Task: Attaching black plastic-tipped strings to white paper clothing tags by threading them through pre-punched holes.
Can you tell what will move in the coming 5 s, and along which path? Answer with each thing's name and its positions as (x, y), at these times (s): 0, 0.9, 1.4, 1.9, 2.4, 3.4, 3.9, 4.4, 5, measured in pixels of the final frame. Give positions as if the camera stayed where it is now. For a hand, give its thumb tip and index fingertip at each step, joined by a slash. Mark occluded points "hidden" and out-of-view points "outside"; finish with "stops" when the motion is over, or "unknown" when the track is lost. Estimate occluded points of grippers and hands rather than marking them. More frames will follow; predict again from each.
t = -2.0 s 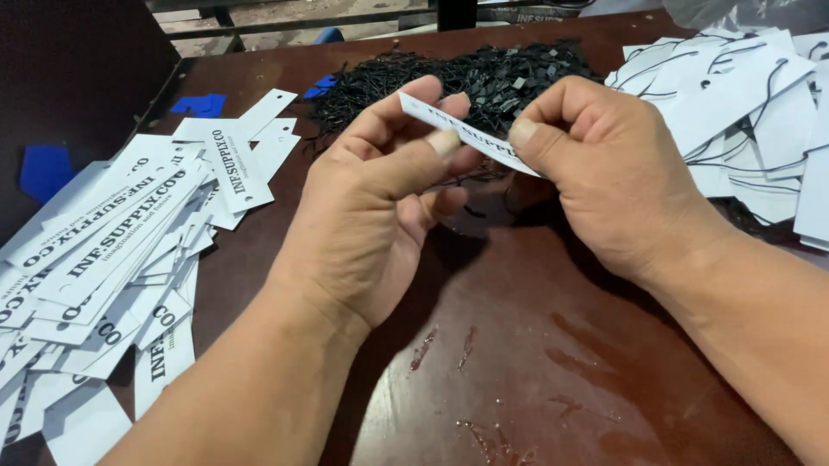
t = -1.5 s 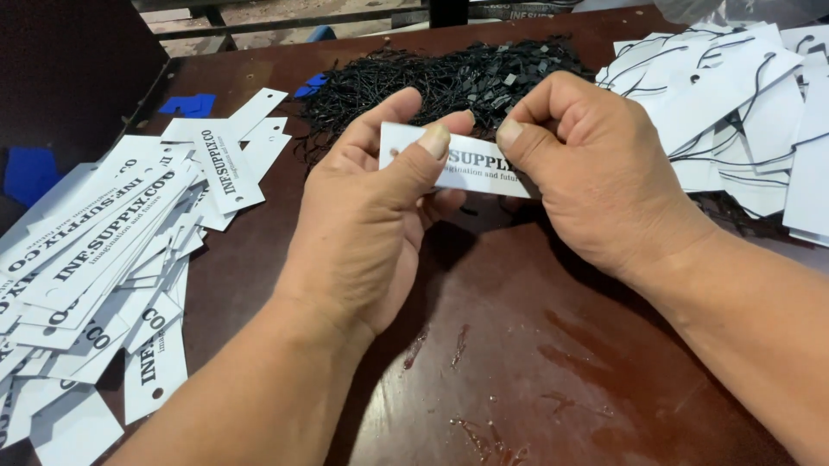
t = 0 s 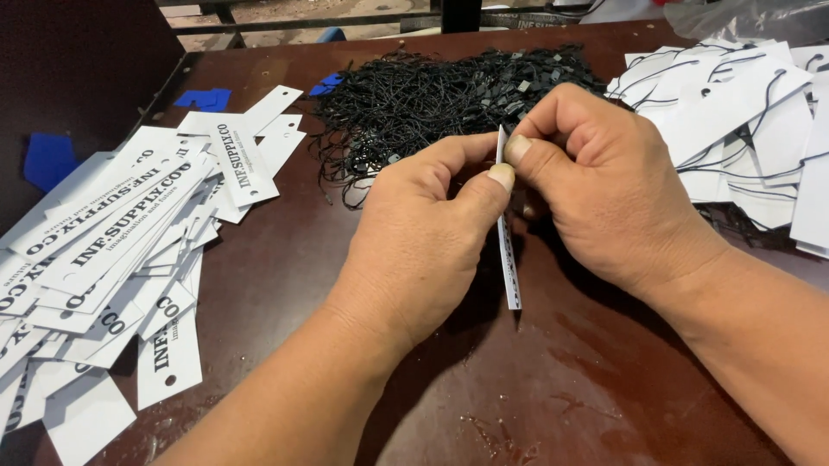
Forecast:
white paper clothing tag: (508, 220) (515, 237) (519, 242) (516, 212) (526, 209) (571, 151) (720, 135) (817, 176) (817, 176)
black plastic-tipped string: hidden hidden hidden (488, 157) (492, 150) (559, 89) (694, 63) (728, 86) (780, 119)
left hand: (502, 176)/(538, 165) (488, 159)/(496, 172) (480, 163)/(480, 192) (443, 150)/(445, 169) (400, 133)/(378, 143) (377, 133)/(384, 160) (454, 167)/(467, 182) (457, 173)/(470, 193) (457, 176)/(471, 193)
right hand: (511, 143)/(519, 166) (492, 154)/(497, 182) (517, 130)/(506, 192) (516, 156)/(535, 175) (523, 162)/(530, 165) (590, 98)/(599, 102) (727, 56)/(751, 22) unknown

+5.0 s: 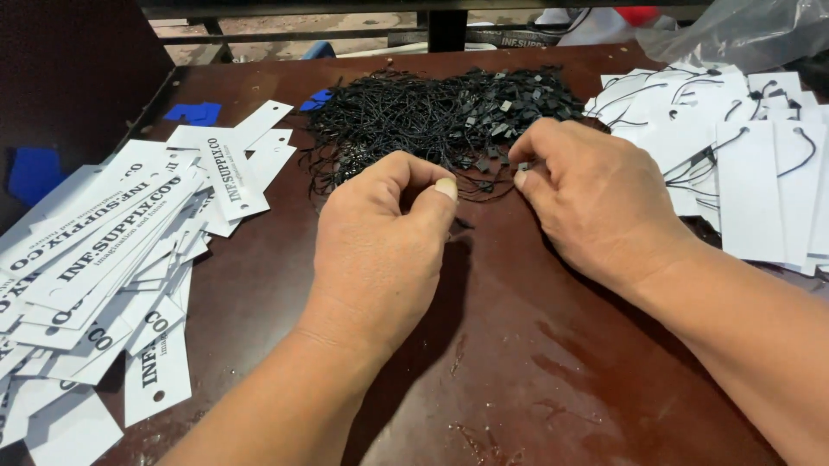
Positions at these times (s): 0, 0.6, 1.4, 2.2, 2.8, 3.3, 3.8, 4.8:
black plastic-tipped string: (521, 168) (524, 130) (489, 186) (514, 151) (494, 184) (485, 164) (500, 202) (494, 193)
left hand: (443, 191)/(457, 207) (504, 194)/(511, 124) (474, 178)/(479, 180) (457, 171)/(460, 172) (474, 182)/(482, 181) (463, 181)/(483, 140) (494, 184)/(501, 132) (240, 196)/(191, 206)
right hand: (526, 171)/(523, 169) (553, 142)/(542, 112) (494, 195)/(504, 200) (552, 151)/(543, 160) (505, 185)/(516, 199) (521, 177)/(514, 152) (497, 199)/(505, 203) (512, 188)/(520, 198)

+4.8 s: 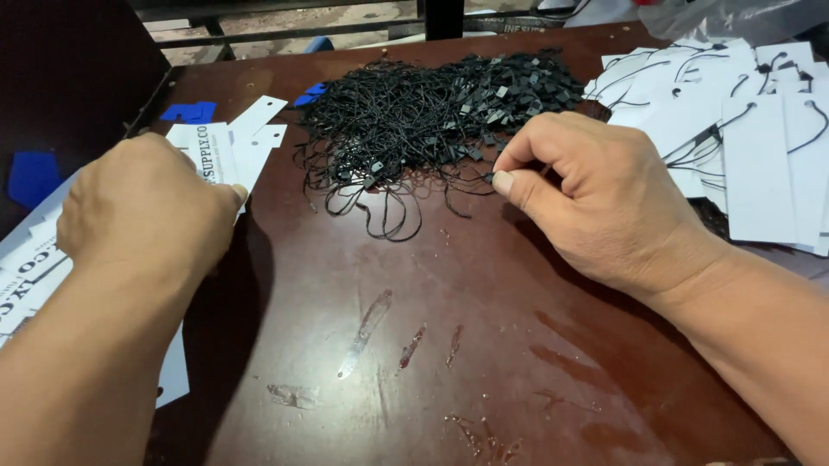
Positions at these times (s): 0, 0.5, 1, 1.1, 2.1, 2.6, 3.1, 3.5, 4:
white paper clothing tag: (210, 162) (192, 119) (230, 14) (270, 54) (495, 241) (495, 236) (531, 240) (543, 249) (535, 231)
black plastic-tipped string: (487, 179) (489, 176) (491, 175) (491, 176) (498, 167) (502, 166) (506, 176) (494, 176) (480, 175)
left hand: (236, 192)/(188, 203) (189, 164)/(173, 154) (278, 88)/(256, 45) (262, 70)/(257, 54) (488, 172)/(503, 184) (491, 169)/(495, 178) (491, 176)/(495, 187) (488, 177)/(481, 195) (456, 171)/(458, 193)
right hand: (505, 174)/(513, 183) (506, 172)/(511, 183) (509, 168)/(514, 180) (510, 167)/(514, 179) (507, 163)/(510, 177) (495, 164)/(509, 183) (496, 175)/(495, 189) (526, 165)/(509, 208) (518, 176)/(505, 194)

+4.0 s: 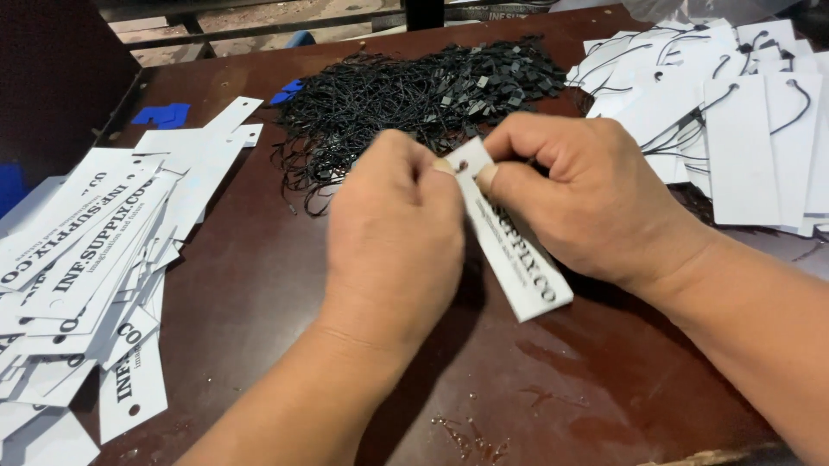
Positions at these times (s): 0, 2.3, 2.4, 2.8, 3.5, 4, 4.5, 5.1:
white paper clothing tag: (506, 230) (795, 78) stops
black plastic-tipped string: (457, 171) (752, 45) stops
black plastic-tipped string: hidden hidden hidden hidden (506, 161) (482, 159) (493, 143) (482, 166)
left hand: (430, 168)/(433, 191) (400, 172)/(415, 187) (399, 169)/(414, 181) (403, 171)/(415, 181) (413, 175)/(421, 181) (425, 182)/(431, 177) (471, 209)/(451, 183) (460, 194)/(454, 190)

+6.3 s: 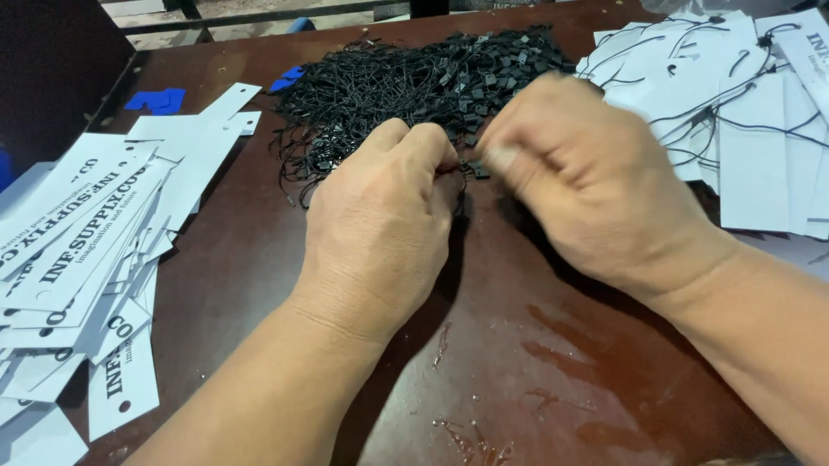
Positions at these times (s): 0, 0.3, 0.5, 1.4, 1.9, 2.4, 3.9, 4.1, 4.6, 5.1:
black plastic-tipped string: (471, 153) (542, 146) (548, 144) (474, 152) (469, 177) (465, 159) (473, 176) (473, 180) (471, 171) (467, 160)
left hand: (446, 179)/(440, 180) (437, 163)/(430, 173) (416, 147)/(420, 160) (454, 174)/(461, 120) (457, 173)/(467, 101) (454, 176)/(468, 113) (457, 166)/(453, 199) (455, 167)/(451, 202) (457, 172)/(450, 210) (452, 169)/(450, 196)
right hand: (495, 143)/(497, 170) (563, 103)/(556, 127) (573, 98)/(565, 124) (502, 139)/(499, 123) (476, 182)/(476, 180) (468, 178)/(484, 186) (472, 175)/(499, 189) (473, 185)/(488, 184) (473, 186)/(493, 190) (475, 177)/(491, 189)

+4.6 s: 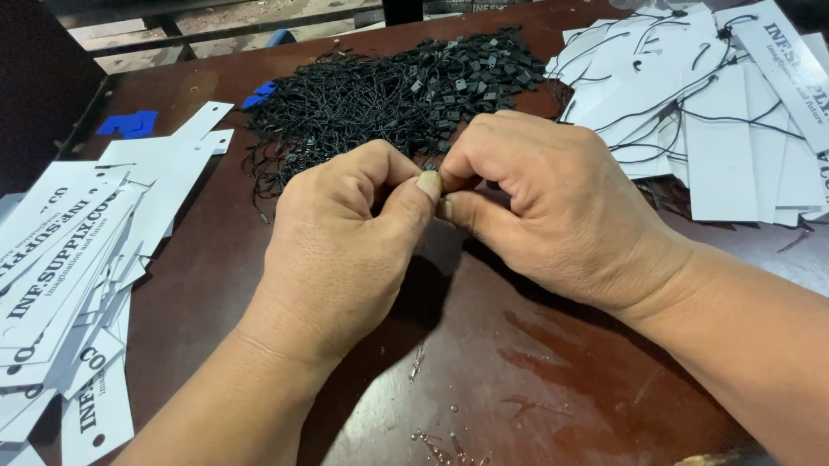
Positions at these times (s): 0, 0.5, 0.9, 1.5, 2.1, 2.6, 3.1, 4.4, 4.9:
black plastic-tipped string: (437, 181) (432, 171) (436, 178) (440, 176) (434, 182) (440, 174) (459, 200) (471, 201) (479, 194)
white paper clothing tag: (58, 259) (58, 259) (58, 259) (58, 259) (58, 259) (58, 259) (58, 259) (293, 192) (440, 204)
left hand: (425, 183)/(419, 222) (419, 180)/(419, 207) (423, 182)/(418, 213) (429, 184)/(422, 204) (423, 182)/(416, 203) (425, 177)/(420, 202) (332, 119)/(337, 129) (273, 190)/(276, 161) (439, 193)/(458, 144)
right hand: (440, 196)/(459, 200) (441, 188)/(457, 199) (439, 195)/(461, 199) (458, 193)/(463, 200) (436, 191)/(453, 200) (442, 182)/(460, 195) (453, 168)/(463, 175) (467, 159)/(474, 174) (475, 145)/(485, 151)

